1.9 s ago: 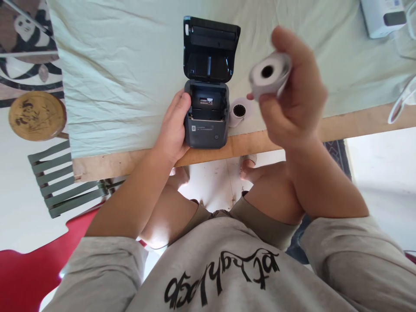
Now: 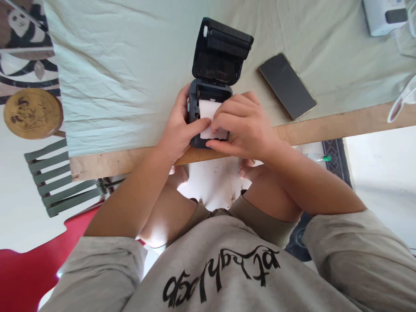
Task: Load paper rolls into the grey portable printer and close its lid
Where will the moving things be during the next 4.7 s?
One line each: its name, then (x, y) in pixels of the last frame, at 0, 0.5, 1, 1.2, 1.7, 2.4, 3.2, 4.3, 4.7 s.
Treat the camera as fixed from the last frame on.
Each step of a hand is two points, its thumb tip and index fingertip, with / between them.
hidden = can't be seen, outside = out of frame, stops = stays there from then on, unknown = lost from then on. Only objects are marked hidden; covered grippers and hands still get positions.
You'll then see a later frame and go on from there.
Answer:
thick white paper roll with small core: (210, 114) (213, 118) (215, 130) (212, 131) (213, 136) (213, 132) (210, 129) (211, 115) (213, 111)
left hand: (212, 120)/(203, 89) (210, 126)/(202, 85) (211, 128)/(196, 84) (206, 111)/(200, 92) (210, 116)/(206, 97) (188, 93)/(203, 90) (183, 89)/(198, 89) (198, 100)/(203, 87) (196, 99)/(205, 88)
right hand: (208, 139)/(217, 134) (243, 88)/(251, 44) (224, 114)/(223, 115) (223, 113)/(220, 103) (219, 122)/(220, 93) (227, 112)/(220, 90) (225, 119)/(221, 86) (217, 107)/(219, 109) (226, 111)/(211, 92)

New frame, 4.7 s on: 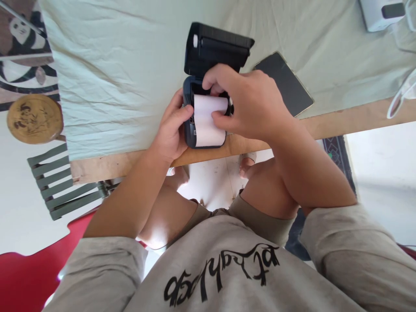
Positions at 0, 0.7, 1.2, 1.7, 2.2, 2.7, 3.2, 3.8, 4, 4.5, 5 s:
grey portable printer: (207, 105) (196, 98) (197, 98) (197, 97) (199, 99) (197, 99) (197, 100) (199, 100) (199, 101) (204, 101) (204, 106)
thick white paper roll with small core: (209, 113) (290, 66) (261, 88) stops
thin white paper roll with wide black core: (236, 111) (236, 111) (236, 111) (236, 111) (231, 109) (237, 122) (234, 124) (236, 121) (235, 126) (247, 108) (207, 93)
left hand: (191, 101)/(200, 90) (173, 91)/(194, 95) (177, 92)/(195, 96) (175, 93)/(192, 95) (176, 92)/(193, 96) (176, 93)/(195, 94) (177, 92)/(193, 96) (180, 94)/(194, 96) (182, 94)/(195, 95) (189, 95)/(198, 95) (191, 97)/(198, 94)
right hand: (222, 112)/(206, 94) (267, 72)/(279, 75) (253, 102)/(256, 82) (263, 113)/(255, 93) (230, 124)/(222, 109) (233, 121)/(230, 114) (231, 127)/(226, 111) (237, 115)/(231, 108) (232, 128)/(227, 113) (238, 116)/(232, 91) (215, 104)/(209, 100)

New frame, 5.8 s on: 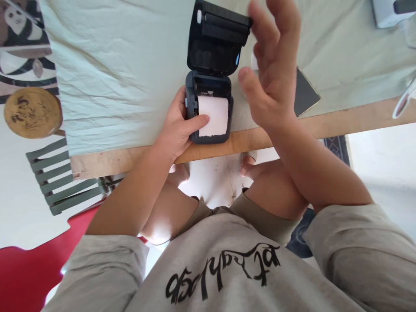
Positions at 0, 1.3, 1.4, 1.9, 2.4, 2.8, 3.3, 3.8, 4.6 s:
thin white paper roll with wide black core: (213, 114) (214, 133) (213, 132) (214, 130) (212, 128) (211, 128) (215, 112) (213, 113) (324, 65)
left hand: (213, 118)/(203, 92) (210, 105)/(207, 91) (209, 105)/(207, 93) (179, 81)/(209, 92) (177, 87)/(204, 94) (182, 87)/(202, 95) (196, 88)/(210, 90) (200, 96)/(209, 94) (194, 91)/(206, 99)
right hand: (248, 77)/(264, 2) (222, 119)/(218, 75) (221, 120)/(218, 74) (224, 114)/(226, 70) (223, 120)/(229, 68) (218, 126)/(224, 71) (242, 88)/(246, 76) (220, 109)/(221, 110) (314, 74)/(317, 59)

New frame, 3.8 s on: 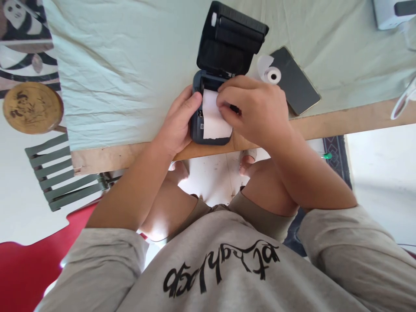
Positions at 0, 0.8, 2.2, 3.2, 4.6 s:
thick white paper roll with small core: (270, 77) (270, 77) (260, 77) (247, 108) (245, 107)
thin white paper roll with wide black core: (215, 110) (325, 63) (332, 64) stops
left hand: (202, 92)/(212, 91) (196, 87)/(208, 95) (213, 101)/(212, 85) (216, 113)/(207, 87) (213, 121)/(212, 121)
right hand: (222, 106)/(223, 108) (315, 72)/(318, 58) (260, 90)/(255, 63) (250, 96)/(242, 101) (244, 109)/(237, 98)

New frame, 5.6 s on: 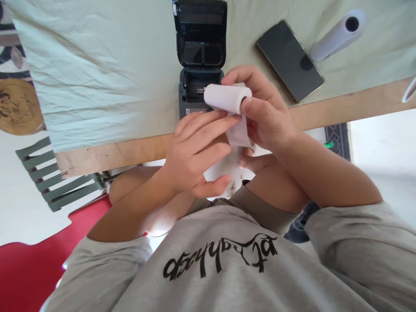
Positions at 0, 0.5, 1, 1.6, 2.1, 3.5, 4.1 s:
grey portable printer: (201, 85) (201, 85) (201, 85) (201, 85) (201, 85) (202, 95) (197, 98)
thick white paper roll with small core: (228, 99) (215, 135) (216, 134) (215, 135) (218, 135) (229, 69) (211, 40)
left hand: (238, 164)/(227, 155) (263, 155)/(254, 129) unknown
right hand: (240, 101)/(229, 88) (221, 133)/(212, 131) (221, 133)/(219, 117) (222, 133)/(218, 107) (219, 149)/(209, 129) (231, 80)/(219, 75) (210, 61)/(194, 73)

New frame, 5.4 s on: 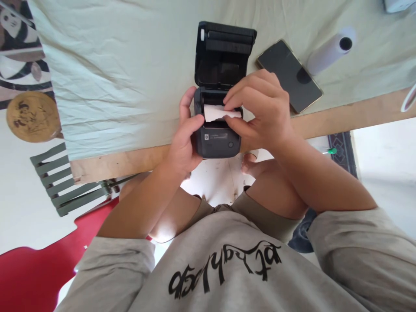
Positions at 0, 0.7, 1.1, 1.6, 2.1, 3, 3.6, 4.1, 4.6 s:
grey portable printer: (218, 114) (222, 116) (218, 121) (215, 117) (215, 116) (218, 117) (220, 113) (220, 116) (209, 109)
thick white paper roll with small core: (221, 112) (222, 129) (221, 143) (218, 143) (218, 141) (219, 138) (223, 120) (221, 123) (306, 57)
left hand: (202, 115)/(197, 91) (223, 132)/(201, 91) (220, 133)/(193, 90) (209, 113)/(210, 102) (211, 112)/(211, 100) (189, 95)/(210, 105) (207, 104)/(213, 106) (209, 107)/(216, 108) (185, 99)/(205, 105)
right hand: (229, 114)/(229, 116) (263, 74)/(258, 40) (242, 113)/(227, 98) (228, 127)/(219, 82) (223, 125)/(219, 80) (224, 134)/(221, 77) (258, 68)/(286, 78) (223, 123)/(222, 114) (296, 69)/(285, 65)

